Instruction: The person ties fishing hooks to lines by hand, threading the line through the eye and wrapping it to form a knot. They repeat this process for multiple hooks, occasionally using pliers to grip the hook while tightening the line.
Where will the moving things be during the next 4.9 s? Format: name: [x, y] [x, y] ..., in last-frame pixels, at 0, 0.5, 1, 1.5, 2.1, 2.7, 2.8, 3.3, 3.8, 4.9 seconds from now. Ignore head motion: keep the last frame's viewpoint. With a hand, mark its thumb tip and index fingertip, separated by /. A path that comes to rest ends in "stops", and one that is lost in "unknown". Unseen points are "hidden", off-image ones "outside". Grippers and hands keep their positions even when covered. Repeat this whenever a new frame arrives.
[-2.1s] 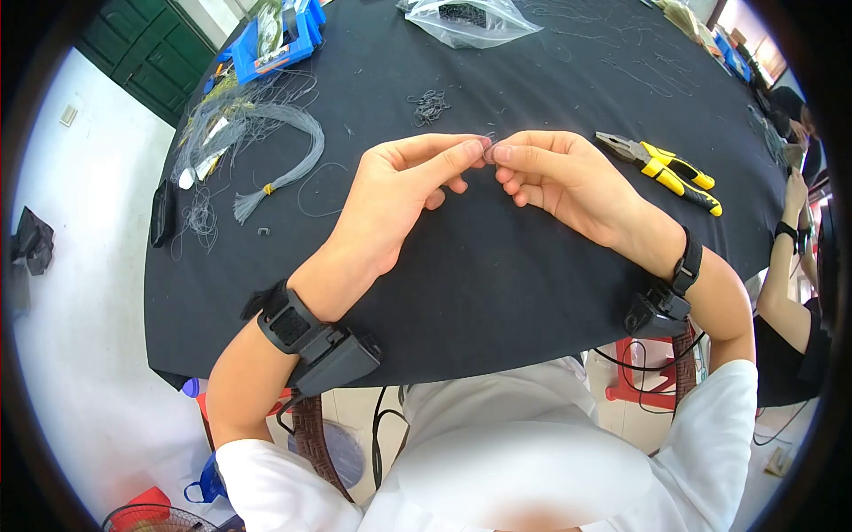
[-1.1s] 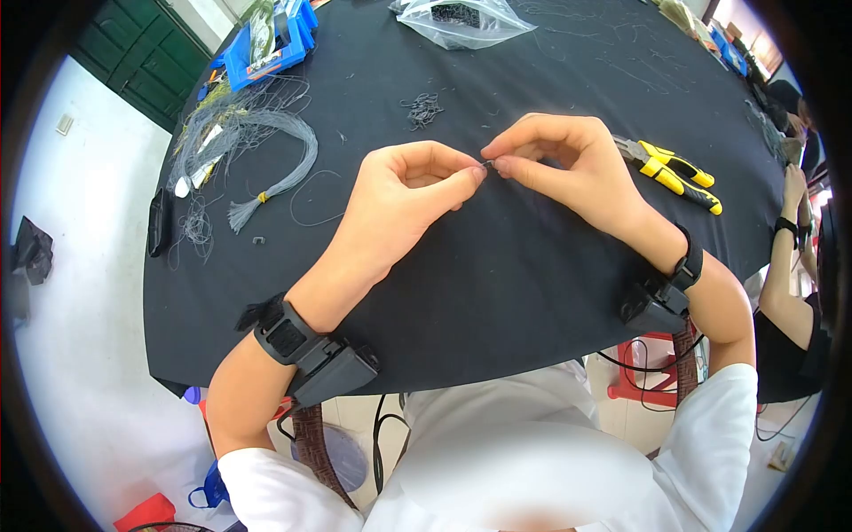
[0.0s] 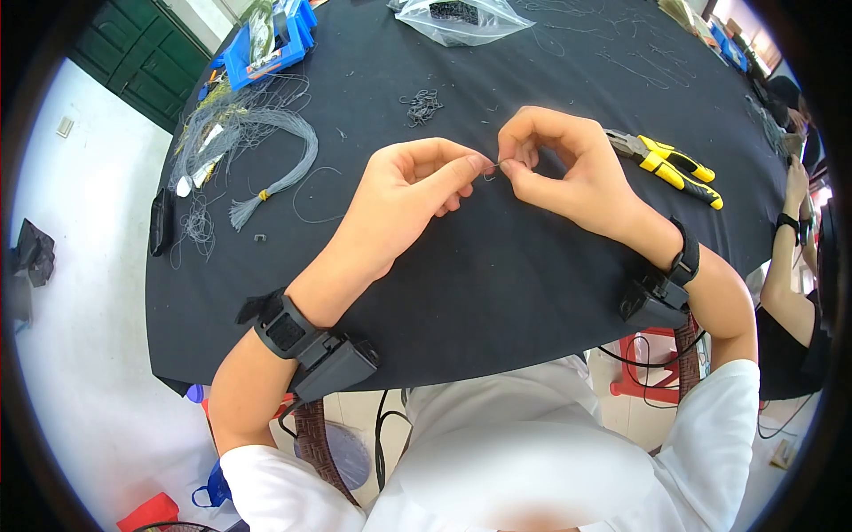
small dark fishing hook: [498, 166] [496, 159] [482, 163] [486, 168] [487, 169] [484, 170] [484, 169] [505, 163] [502, 160] [481, 161]
left hand: [482, 161]/[490, 171] [482, 160]/[487, 166] [468, 164]/[468, 166] unknown
right hand: [513, 174]/[509, 161] [507, 168]/[504, 157] [498, 170]/[487, 159] [500, 171]/[495, 166] [500, 175]/[495, 167] [499, 177]/[489, 169] [500, 178]/[492, 168] [507, 174]/[507, 162] [510, 174]/[509, 158] [510, 141]/[490, 151]

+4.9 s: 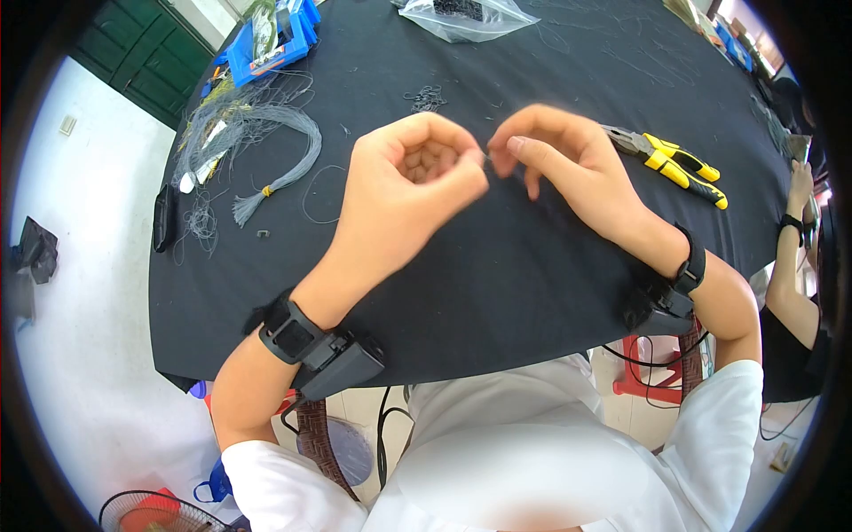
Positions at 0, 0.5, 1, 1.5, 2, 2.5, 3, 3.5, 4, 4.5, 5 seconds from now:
small dark fishing hook: [486, 157] [570, 302] [515, 203] [492, 171] [487, 152] [497, 159] [485, 159] [483, 154] [495, 160] [491, 161] [484, 150]
strand of gray fishing line: [305, 198] [443, 183] [542, 163] [509, 180] [492, 179] [504, 198] [493, 154] [504, 160] [513, 173] stops
left hand: [482, 167]/[480, 159] [541, 303]/[554, 295] [501, 193]/[500, 193] [474, 151]/[484, 159] [463, 144]/[477, 145] [475, 158]/[479, 150] [457, 152]/[463, 144] [450, 150]/[462, 140] [471, 162]/[472, 149] [467, 165]/[466, 154] [459, 144]/[464, 137]
right hand: [515, 137]/[495, 148] [523, 130]/[477, 160] [567, 68]/[581, 111] [530, 176]/[581, 189] [531, 202]/[521, 222] [512, 180]/[488, 169] [511, 153]/[506, 158] [522, 155]/[517, 157] [525, 154]/[515, 155] [511, 165]/[504, 159] [523, 146]/[513, 146]

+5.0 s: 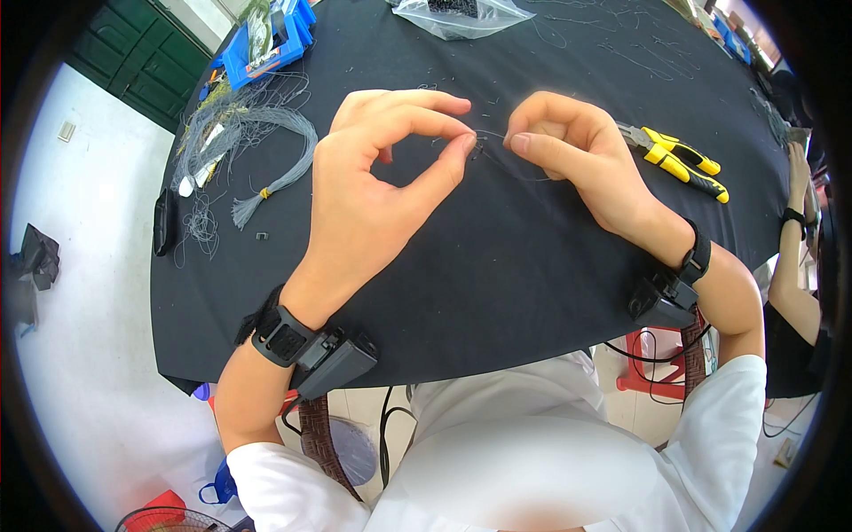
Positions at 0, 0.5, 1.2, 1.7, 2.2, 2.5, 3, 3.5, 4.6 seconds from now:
small dark fishing hook: [479, 148] [477, 142] [482, 155] [483, 148] [482, 153] [478, 158] [488, 158] [476, 141] [518, 174]
strand of gray fishing line: [506, 170] [502, 167] [502, 188] [503, 185] [503, 186] [501, 200] [494, 222] [492, 146] [522, 225]
left hand: [454, 142]/[459, 135] [446, 141]/[454, 123] [455, 158]/[463, 143] [460, 151]/[469, 134] [458, 154]/[464, 140] [460, 158]/[464, 147] [470, 148]/[474, 137] [456, 140]/[457, 129] [484, 171]/[492, 160]
right hand: [519, 142]/[509, 143] [522, 142]/[508, 142] [511, 151]/[499, 151] [515, 148]/[506, 144] [508, 151]/[497, 147] [506, 151]/[494, 152] [488, 188]/[480, 194] [529, 165]/[517, 149] [514, 156]/[503, 162]

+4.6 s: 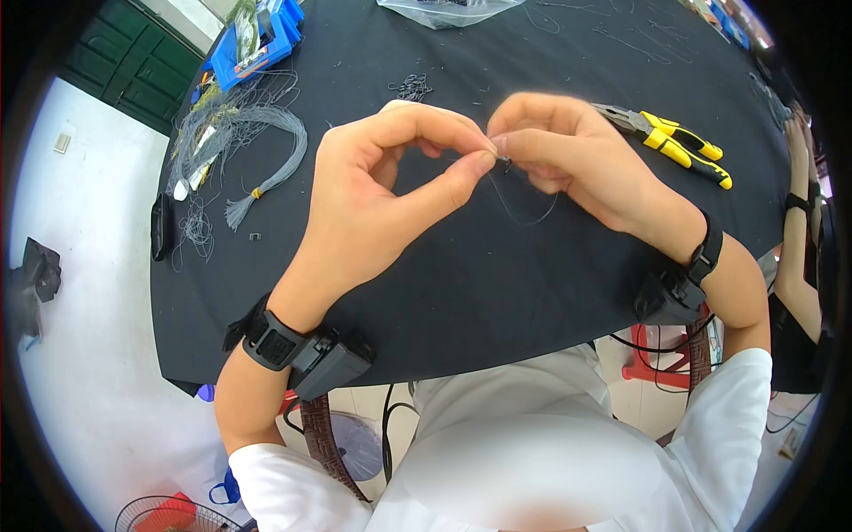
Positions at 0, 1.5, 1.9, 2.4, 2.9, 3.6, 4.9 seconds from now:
small dark fishing hook: [506, 162] [515, 163] [487, 136] [506, 154] [512, 155] [482, 136] [497, 159]
strand of gray fishing line: [513, 217] [535, 171] [507, 184] [506, 166] [525, 170] [480, 151] [502, 170]
left hand: [470, 161]/[478, 149] [477, 162]/[485, 146] [456, 133]/[462, 119] [476, 152]/[480, 133] [471, 150]/[483, 136] [461, 131]/[462, 117] [472, 162]/[475, 147]
right hand: [503, 144]/[492, 151] [511, 127]/[511, 130] [496, 159]/[499, 162] [526, 142]/[519, 132] [512, 127]/[516, 129] [510, 167]/[512, 161] [518, 156]/[525, 152]

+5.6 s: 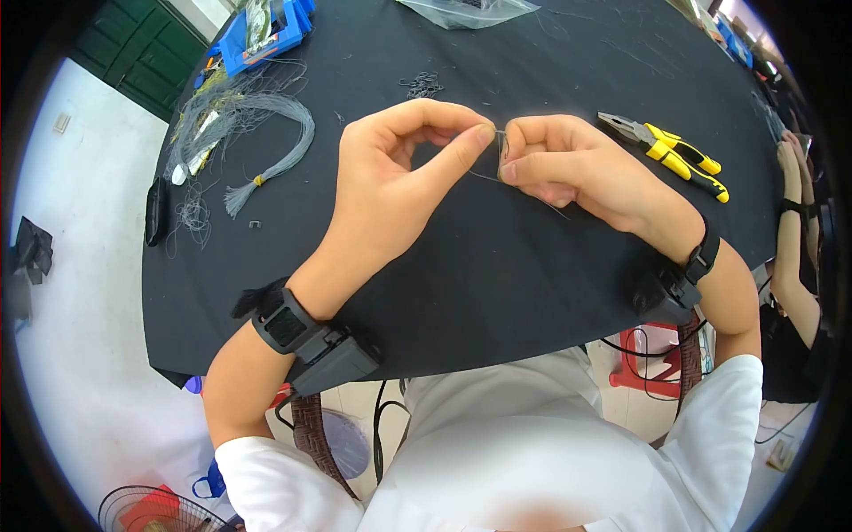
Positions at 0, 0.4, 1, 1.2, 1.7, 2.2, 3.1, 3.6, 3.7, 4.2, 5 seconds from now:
small dark fishing hook: [505, 145] [508, 160] [506, 139] [502, 140] [530, 170] [525, 157] [505, 136] [495, 136] [494, 136] [500, 132] [491, 127]
strand of gray fishing line: [490, 178] [513, 167] [493, 162] [488, 181] [528, 153] [527, 186] [495, 195] [493, 204] [492, 204] [489, 198] [482, 169]
left hand: [481, 139]/[485, 129] [491, 156]/[492, 145] [481, 137]/[485, 119] [477, 135]/[479, 117] [500, 173]/[505, 155] [488, 151]/[498, 130] [480, 129]/[482, 115] [469, 126]/[473, 114] stops
right hand: [508, 170]/[518, 177] [530, 150]/[532, 145] [512, 162]/[517, 165] [504, 178]/[509, 182] [542, 135]/[543, 131] [515, 161]/[522, 165] [498, 179]/[509, 178] [487, 184]/[495, 185] [484, 185]/[495, 187] [488, 182]/[499, 184] [515, 147]/[487, 138]

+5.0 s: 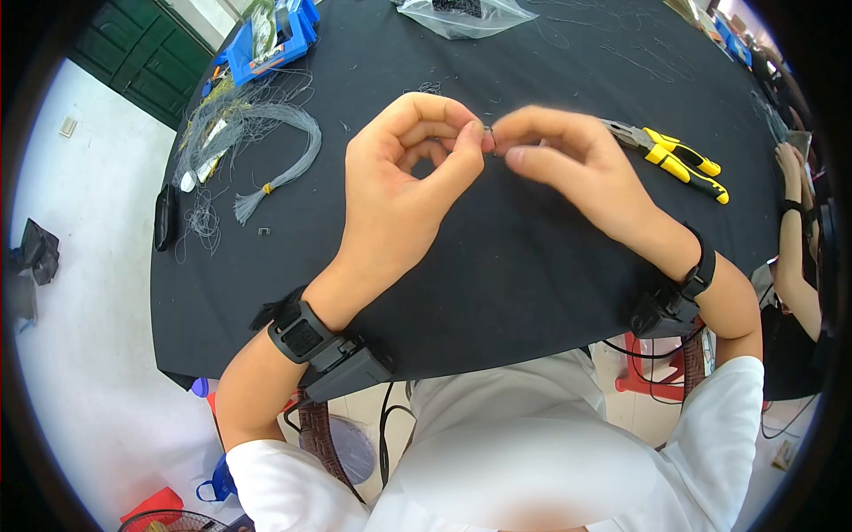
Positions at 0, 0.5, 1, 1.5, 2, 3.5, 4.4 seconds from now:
small dark fishing hook: [490, 137] [498, 136] [513, 144] [515, 153] [503, 153] [465, 128] [450, 104]
strand of gray fishing line: [482, 177] [489, 181] [494, 185] [490, 190] [508, 160] [566, 132] [568, 118]
left hand: [474, 134]/[477, 125] [483, 143]/[487, 128] [493, 149]/[496, 136] [493, 156]/[496, 143] [487, 152]/[490, 140] [452, 122]/[449, 118] [442, 107]/[443, 97]
right hand: [513, 155]/[487, 147] [520, 142]/[506, 133] [535, 153]/[535, 142] [538, 157]/[536, 146] [523, 146]/[513, 144] [722, 188]/[725, 192] [762, 208]/[761, 213]

